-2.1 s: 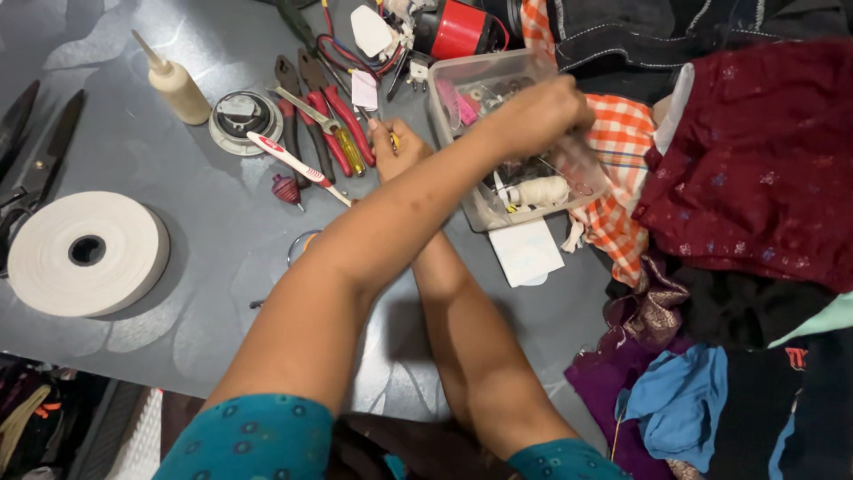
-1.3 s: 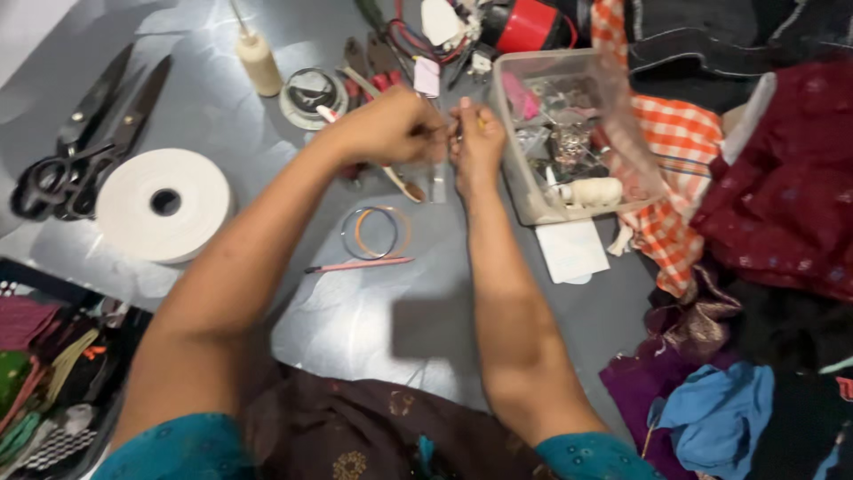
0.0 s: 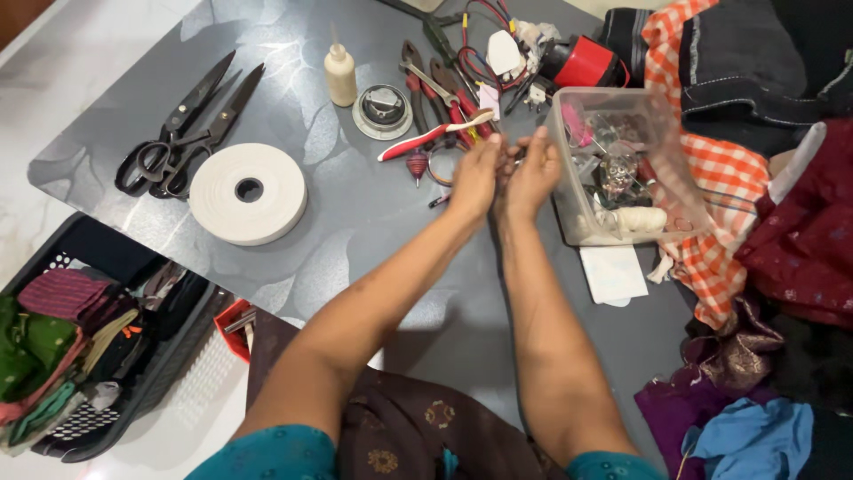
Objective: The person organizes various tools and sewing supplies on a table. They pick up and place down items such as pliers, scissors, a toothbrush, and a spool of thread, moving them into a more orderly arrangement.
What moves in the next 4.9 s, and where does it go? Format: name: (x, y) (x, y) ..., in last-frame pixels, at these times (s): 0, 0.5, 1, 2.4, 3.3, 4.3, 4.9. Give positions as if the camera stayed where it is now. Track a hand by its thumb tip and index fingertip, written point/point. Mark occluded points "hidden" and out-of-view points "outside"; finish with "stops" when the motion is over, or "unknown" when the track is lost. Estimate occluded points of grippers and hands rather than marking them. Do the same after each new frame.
left hand: (500, 136)/(511, 144) (449, 129)/(489, 118) (478, 152)/(506, 151) (498, 138)/(491, 112) (651, 217)/(652, 214) (646, 194)/(643, 169) (646, 212)/(646, 204)
right hand: (540, 133)/(521, 148) (455, 151)/(457, 143) (469, 140)/(487, 106) (485, 145)/(455, 137) (682, 109)/(691, 125) (641, 214)/(647, 199) (688, 221)/(674, 209)

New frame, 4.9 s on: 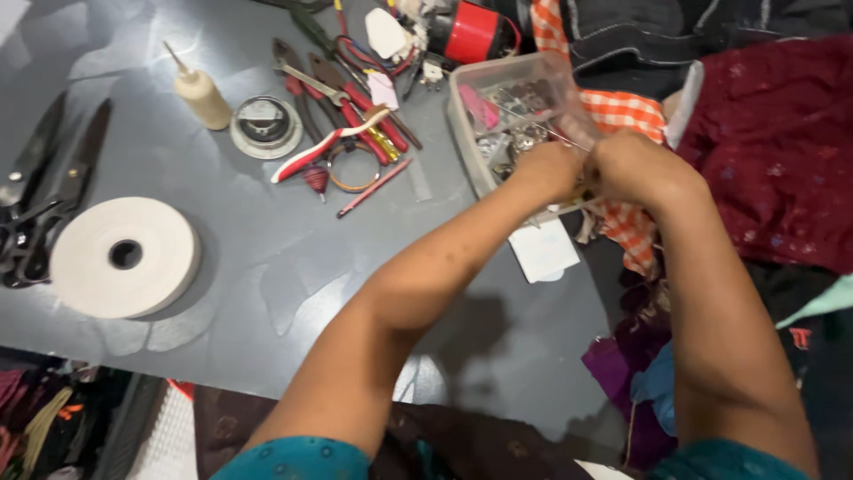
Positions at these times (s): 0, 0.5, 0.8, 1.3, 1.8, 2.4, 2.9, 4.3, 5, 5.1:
red and white toothbrush: (329, 139) (329, 139) (329, 139) (356, 139) (346, 136) (344, 135) (342, 135) (341, 134) (254, 105) (226, 93)
orange and blue bangles: (353, 165) (353, 165) (366, 175) (390, 194) (419, 218) (503, 251) (576, 280) stops
pink pen: (375, 188) (375, 188) (375, 188) (375, 188) (375, 188) (375, 188) (375, 199) (543, 112) stops
left hand: (567, 183)/(566, 173) (567, 162)/(567, 155) (440, 123)/(444, 108) (311, 160)/(315, 154) (329, 167)/(322, 158) (360, 179)/(355, 175) (303, 152)/(304, 149) (286, 139)/(288, 136) (263, 139)/(249, 140) (240, 132)/(223, 131)
right hand: (606, 188)/(592, 178) (615, 183)/(596, 167) (476, 172)/(471, 160) (358, 191)/(360, 183) (422, 237)/(431, 229) (548, 280)/(566, 276) (401, 187)/(386, 181) (442, 124)/(432, 118) (368, 138)/(368, 120) (364, 133)/(361, 114)

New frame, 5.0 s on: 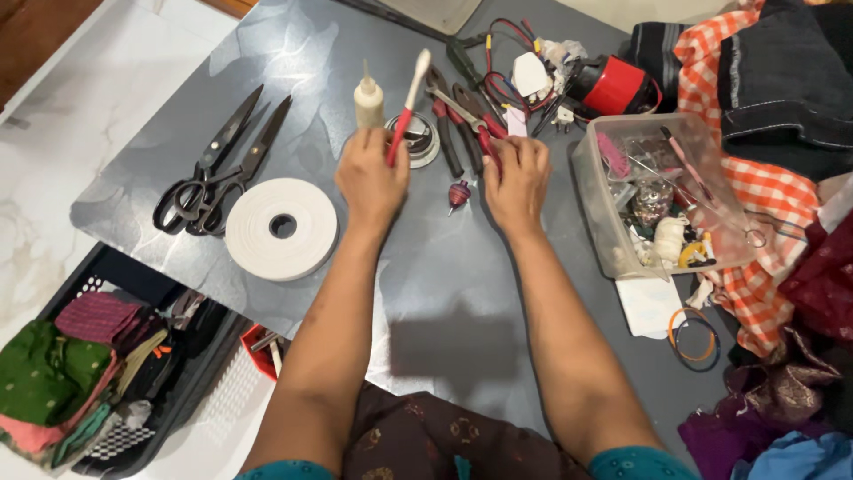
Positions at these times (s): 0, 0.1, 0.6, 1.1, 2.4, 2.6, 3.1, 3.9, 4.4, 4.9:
red and white toothbrush: (405, 112) (387, 99) (348, 133) (353, 141) (329, 126) (323, 130) (419, 119) (430, 140) (435, 146) (413, 121)
small purple spinning top: (458, 195) (458, 195) (458, 195) (458, 195) (458, 195) (458, 195) (458, 195) (458, 235) (568, 261) (674, 287)
small silver wrench: (457, 108) (457, 108) (443, 104) hidden (354, 158) stops
pliers with black and red handles: (446, 115) (446, 115) (446, 115) (446, 115) (446, 115) (446, 115) (455, 133) (461, 142) stops
left hand: (404, 143)/(392, 142) (388, 134)/(374, 130) (368, 153)/(340, 129) (421, 148)/(419, 136) (345, 147)/(324, 135) (332, 147)/(321, 140) (406, 145)/(410, 119) (421, 155)/(423, 135) (423, 159)/(426, 141) (405, 139)/(402, 111)
right hand: (491, 159)/(495, 142) (487, 154)/(489, 135) (461, 134)/(457, 118) (477, 146)/(485, 138) (506, 176)/(510, 157) (455, 178)/(456, 158) (465, 183)/(477, 177) (461, 244)/(445, 228) (651, 312)/(640, 305) (483, 209)/(487, 175)

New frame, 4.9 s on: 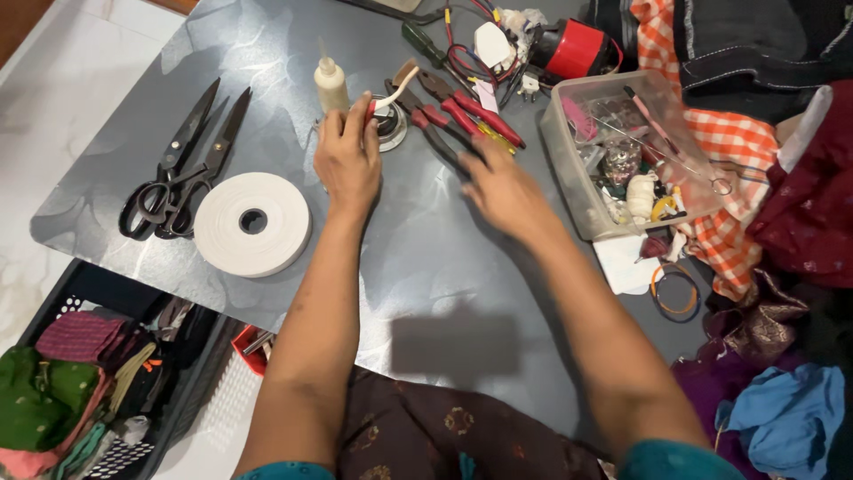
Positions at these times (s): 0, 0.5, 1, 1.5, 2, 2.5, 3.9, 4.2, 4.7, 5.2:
red and white toothbrush: (378, 104) (393, 112) (435, 133) (468, 136) (433, 122) (480, 141) (429, 115) (428, 114) (399, 119) (387, 110)
pliers with black and red handles: (432, 120) (436, 125) (465, 142) (479, 168) (479, 168) (479, 168) (479, 168) (479, 168) (457, 166) (460, 161)
left hand: (375, 125)/(368, 96) (389, 129)/(384, 124) (424, 151)/(423, 141) (458, 149)/(451, 146) (426, 142)/(424, 126) (458, 158)/(464, 142) (421, 131)/(421, 116) (420, 129)/(418, 115) (395, 131)/(388, 124) (380, 128)/(379, 101)
right hand: (462, 189)/(462, 154) (457, 173)/(467, 154) (491, 175)/(502, 169) (513, 154)/(519, 149) (519, 152)/(530, 145) (522, 144)/(514, 143) (612, 176)/(617, 166) (610, 139)/(610, 129) (460, 202)/(471, 163) (461, 192)/(472, 156)

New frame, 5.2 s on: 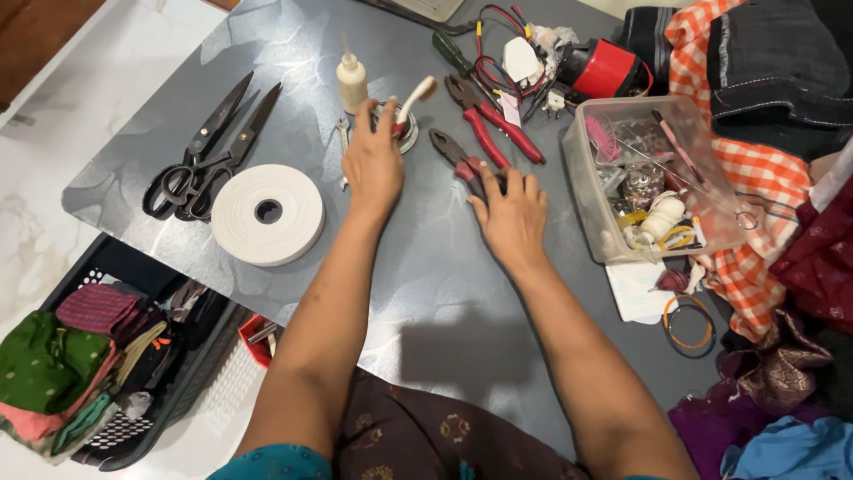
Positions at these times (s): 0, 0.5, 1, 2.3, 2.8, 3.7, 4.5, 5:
red and white toothbrush: (403, 115) (418, 120) (409, 152) (399, 151) (406, 142) (398, 158) (408, 141) (417, 133)
round metal and black machine part: (392, 128) (438, 162) (428, 155) (421, 150) (424, 151) (429, 145) (439, 144) (437, 142)
pliers with black and red handles: (469, 169) (485, 157) (510, 173) stops
left hand: (395, 132)/(396, 105) (423, 139)/(414, 115) (407, 163)/(407, 155) (385, 171)/(385, 141) (388, 159)/(394, 131) (393, 192)/(385, 160) (395, 157)/(402, 137) (398, 151)/(409, 125)
right hand: (469, 201)/(483, 166) (473, 197)/(483, 153) (423, 173)/(439, 124) (420, 173)/(435, 122) (433, 173)/(431, 122) (431, 171)/(447, 131) (432, 167)/(456, 130) (423, 166)/(457, 116)

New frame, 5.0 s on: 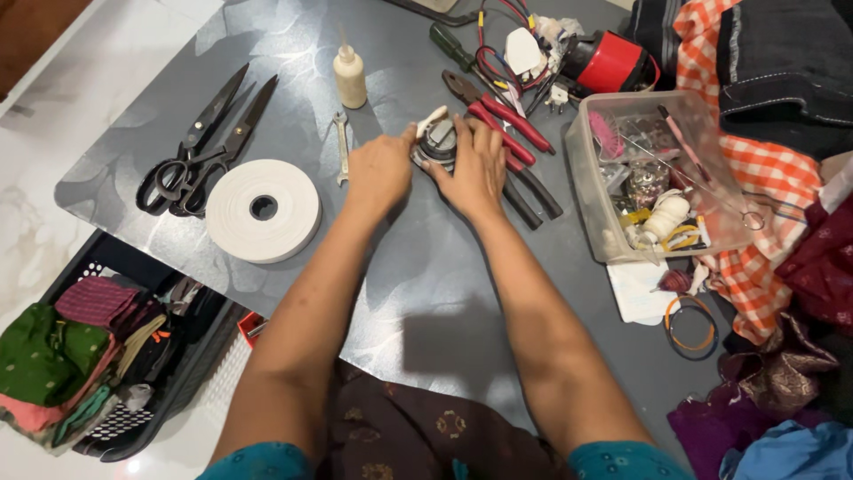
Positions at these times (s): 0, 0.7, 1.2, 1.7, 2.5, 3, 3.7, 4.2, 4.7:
red and white toothbrush: (418, 132) (412, 149) (412, 147) (408, 137) (409, 152) (407, 155) (412, 137) (415, 167) (434, 121)
left hand: (399, 150)/(410, 124) (391, 179)/(399, 142) (401, 173)/(401, 146) (394, 165)/(398, 135) (394, 192)/(394, 153) (396, 188)/(395, 158) (399, 159)/(403, 134) (396, 192)/(401, 157) (418, 144)/(423, 110)

